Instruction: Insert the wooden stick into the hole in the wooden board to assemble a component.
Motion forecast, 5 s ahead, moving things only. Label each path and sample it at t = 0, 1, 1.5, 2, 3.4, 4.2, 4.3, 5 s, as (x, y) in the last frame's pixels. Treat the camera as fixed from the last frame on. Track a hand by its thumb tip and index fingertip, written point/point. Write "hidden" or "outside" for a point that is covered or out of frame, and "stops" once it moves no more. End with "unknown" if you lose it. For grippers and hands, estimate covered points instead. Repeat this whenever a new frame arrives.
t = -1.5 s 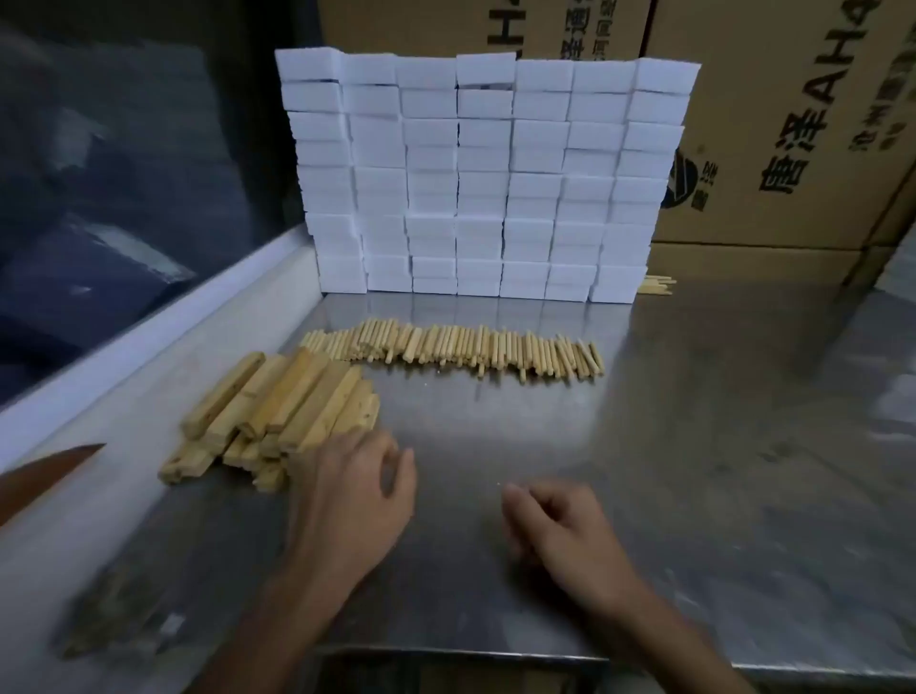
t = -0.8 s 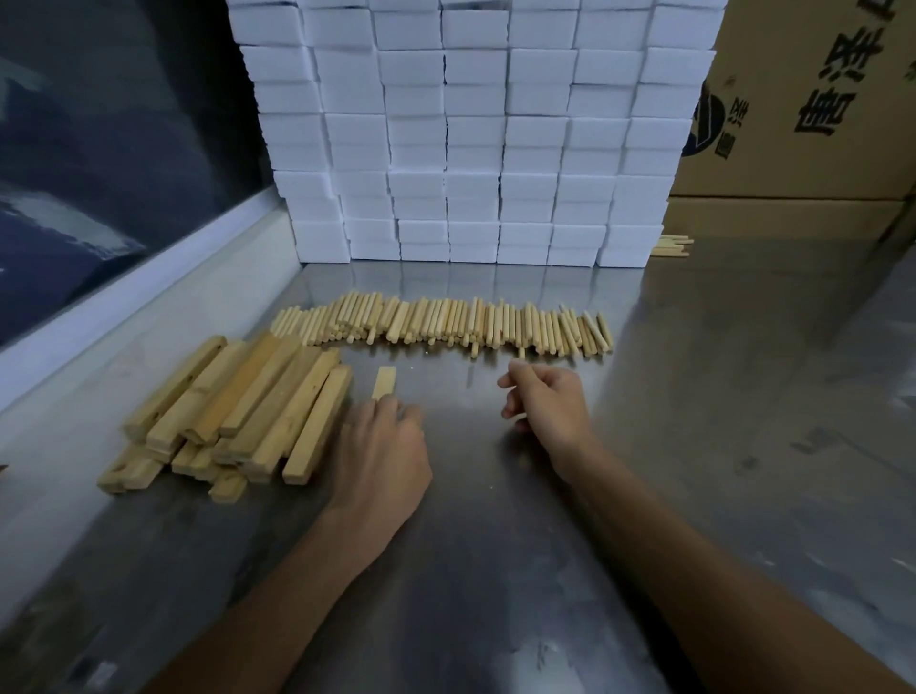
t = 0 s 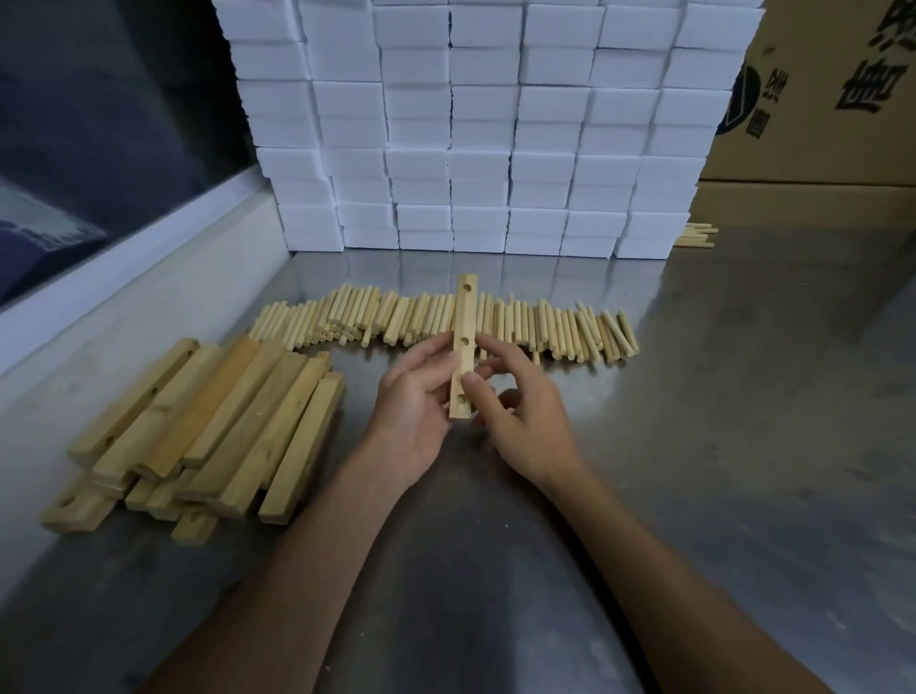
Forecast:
wooden board with holes: (464, 348) (418, 352) (420, 354) (427, 361) (470, 365) (476, 373) (481, 372) (447, 391)
round wooden stick: hidden hidden (553, 358) (542, 378) (529, 375) (522, 359) (522, 360) (473, 305)
left hand: (455, 362)/(461, 336) (423, 355)/(429, 333) (424, 356)/(429, 334) (434, 368)/(427, 331) (475, 374)/(472, 331) (476, 382)/(482, 343) (477, 385)/(480, 345) (440, 359)/(464, 360)
right hand: (470, 373)/(475, 333) (524, 356)/(545, 370) (563, 357)/(566, 375) (569, 323)/(555, 339) (511, 352)/(512, 355) (511, 353)/(498, 364) (508, 351)/(502, 368) (516, 367)/(509, 363)

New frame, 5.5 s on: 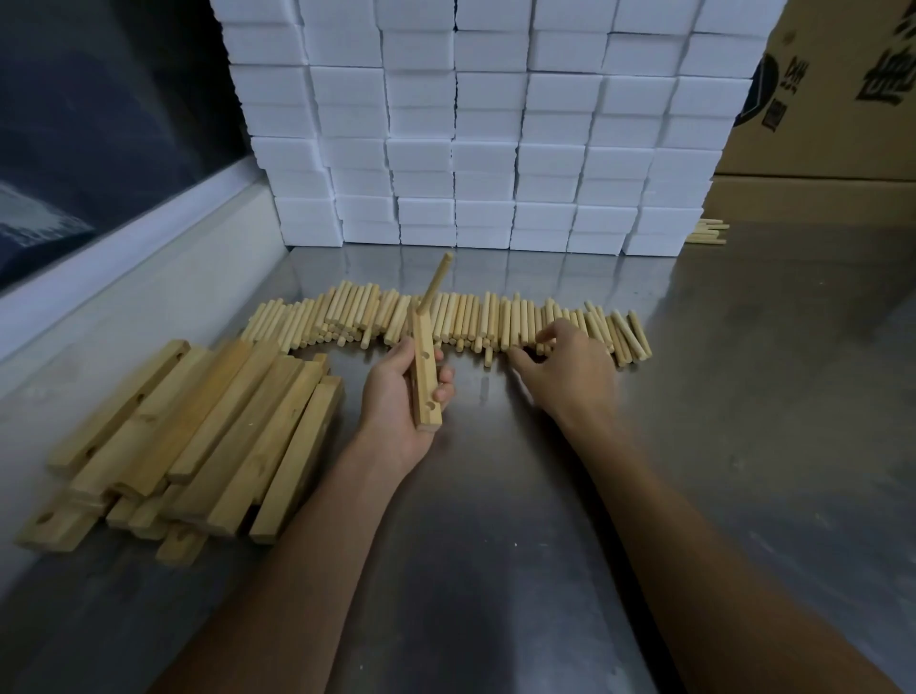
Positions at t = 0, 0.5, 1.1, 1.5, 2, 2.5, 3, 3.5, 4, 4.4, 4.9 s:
round wooden stick: (435, 282) (443, 284) (444, 283) (441, 285) (433, 283) (450, 284) (460, 288) (459, 290) (456, 290) (451, 287) (433, 281)
round wooden stick: hidden (525, 340) (522, 320) (559, 368) (551, 342) (497, 348) (482, 349) (462, 338) (458, 330) (447, 326) (435, 324)
left hand: (412, 340)/(435, 338) (417, 340)/(441, 339) (418, 339)/(443, 339) (429, 341)/(449, 340) (426, 339)/(446, 337) (430, 341)/(452, 339) (431, 341)/(459, 342) (430, 341)/(456, 338) (430, 347)/(457, 344) (428, 346)/(452, 340) (417, 343)/(439, 345)
right hand: (515, 340)/(539, 335) (489, 339)/(521, 338) (537, 322)/(540, 332) (581, 323)/(568, 321) (516, 348)/(538, 311) (483, 343)/(474, 347) (460, 351)/(456, 352) (431, 336)/(451, 358) (426, 345)/(447, 359) (430, 345)/(432, 354) (538, 328)/(542, 313)

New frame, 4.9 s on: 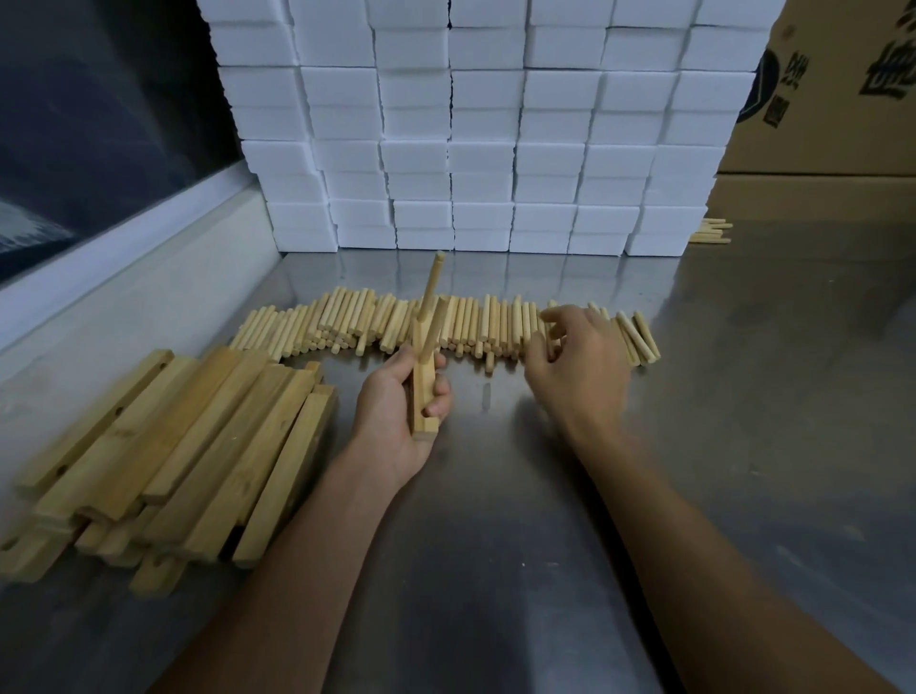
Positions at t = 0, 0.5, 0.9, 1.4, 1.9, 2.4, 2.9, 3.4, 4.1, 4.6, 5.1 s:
round wooden stick: hidden hidden (566, 328) (511, 311) (490, 342) (507, 346) (551, 379) (517, 371) (478, 383) (447, 379) (439, 379)
right hand: (541, 331)/(546, 316) (535, 340)/(554, 352) (536, 352)/(554, 358) (529, 330)/(538, 331) (533, 344)/(528, 346) (536, 342)/(536, 358) (553, 330)/(546, 320) (491, 360)/(486, 344) (439, 397)/(435, 399) (415, 394)/(445, 407) (414, 396)/(442, 410)

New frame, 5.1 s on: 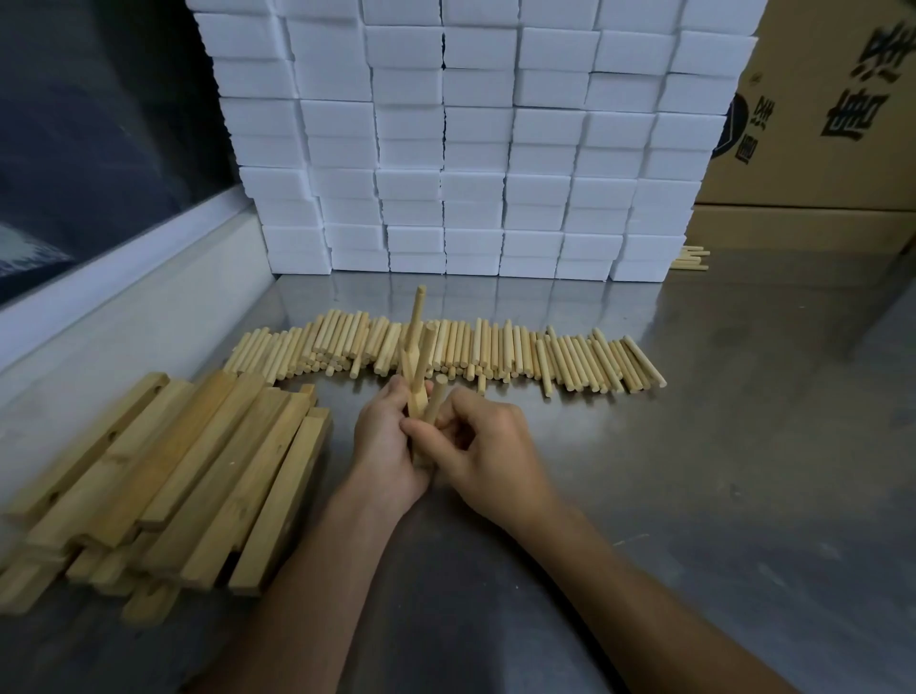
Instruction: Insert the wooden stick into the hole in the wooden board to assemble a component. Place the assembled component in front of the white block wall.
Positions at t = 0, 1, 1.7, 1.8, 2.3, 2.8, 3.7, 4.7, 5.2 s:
wooden board with holes: (415, 405) (422, 388) (450, 380) (450, 379) (452, 382) (472, 333) (436, 281) stops
round wooden stick: (417, 315) (382, 319) (388, 328) (388, 327) (396, 328) (426, 282) (404, 249) stops
round wooden stick: (424, 356) (418, 339) (447, 331) (447, 329) (455, 335) (478, 288) (439, 251) stops
round wooden stick: (434, 402) (468, 365) (505, 328) (505, 326) (510, 338) (531, 293) (474, 254) stops
left hand: (402, 374)/(437, 380) (406, 379)/(429, 370) (395, 366)/(399, 358) (393, 365)/(398, 359) (394, 365)/(391, 355) (425, 366)/(408, 338) (442, 379)/(448, 387) (434, 383)/(443, 390) (428, 372)/(422, 381)
right hand: (410, 419)/(436, 433) (455, 411)/(445, 394) (516, 370)/(508, 352) (515, 368)/(508, 350) (482, 382)/(507, 358) (503, 334)/(521, 322) (466, 283)/(474, 281) (489, 259)/(483, 258) (514, 344)/(513, 344)

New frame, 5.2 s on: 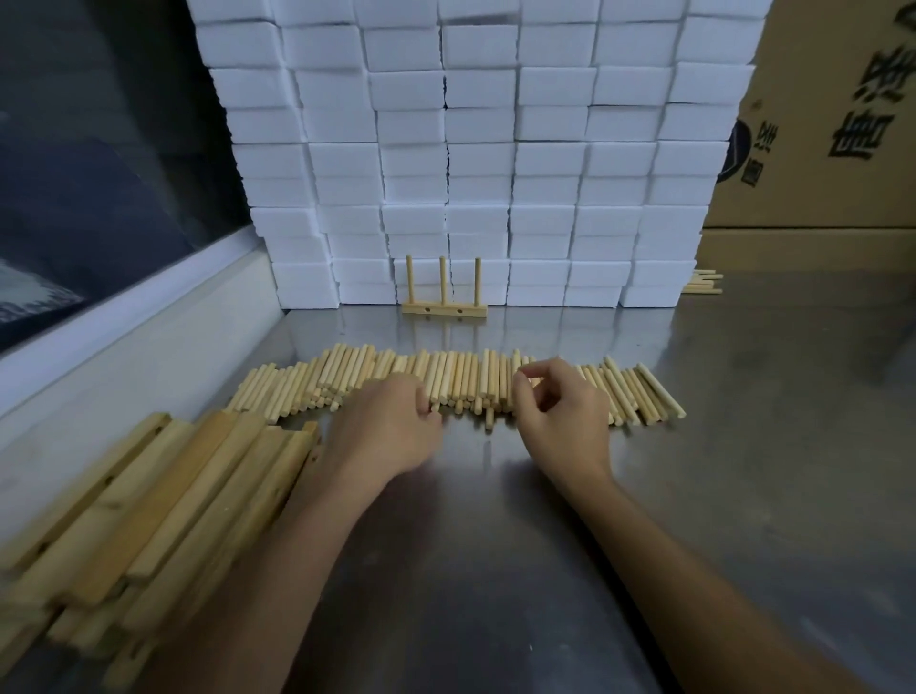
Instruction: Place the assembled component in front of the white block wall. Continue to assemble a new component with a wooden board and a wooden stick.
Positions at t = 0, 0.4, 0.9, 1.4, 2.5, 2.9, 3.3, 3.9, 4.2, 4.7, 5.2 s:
wooden board with holes: (279, 522) (279, 522) (295, 539) (407, 419) (416, 395) (419, 399) (420, 398) (422, 399) (424, 399) (424, 401) (453, 385)
round wooden stick: hidden hidden hidden hidden hidden hidden hidden (539, 356) (548, 354) (556, 376) (512, 366)
left hand: (433, 407)/(427, 416) (339, 440)/(337, 409) (335, 461)/(331, 427) (414, 341)/(397, 334) (419, 382)/(430, 389) (426, 385)/(433, 392) (429, 386)/(437, 394) (431, 387)/(438, 392) (432, 388)/(439, 391) (433, 389)/(441, 393) (461, 401)/(454, 358)
right hand: (522, 376)/(520, 376) (521, 371)/(519, 372) (524, 374)/(521, 375) (511, 376)/(509, 377) (465, 403)/(472, 419) (519, 407)/(541, 388) (532, 402)/(545, 390) (552, 418)/(543, 348) (549, 363)/(544, 367) (538, 353)/(556, 410) (515, 370)/(514, 393)

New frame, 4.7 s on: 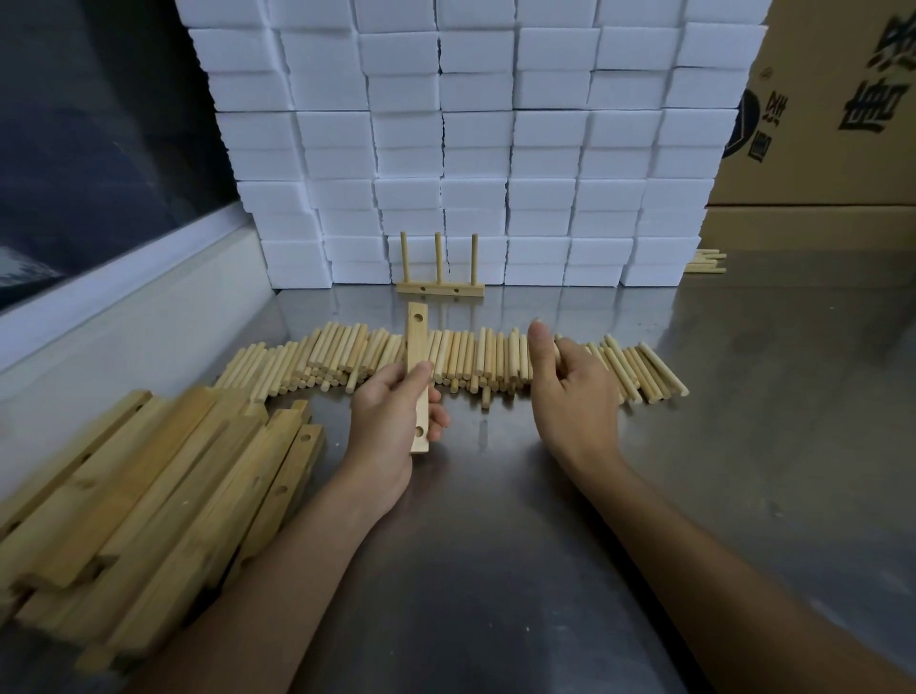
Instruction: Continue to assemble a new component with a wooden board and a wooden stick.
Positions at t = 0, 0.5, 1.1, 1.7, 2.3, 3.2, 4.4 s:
wooden board with holes: (418, 378) (448, 360) (452, 365) (450, 377) (449, 377) (388, 374) (397, 384)
round wooden stick: (555, 351) (509, 341) (504, 351) (498, 365) (494, 367) (393, 290) (396, 297)
left hand: (427, 366)/(436, 371) (456, 378)/(448, 332) (456, 382)/(444, 330) (443, 398)/(447, 349) (443, 395)/(444, 349) (388, 357)/(399, 352) (397, 362)/(412, 357)
right hand: (536, 327)/(555, 387) (512, 346)/(511, 370) (506, 353)/(506, 363) (499, 367)/(500, 400) (497, 367)/(488, 384) (514, 360)/(509, 364) (537, 395)/(530, 343)

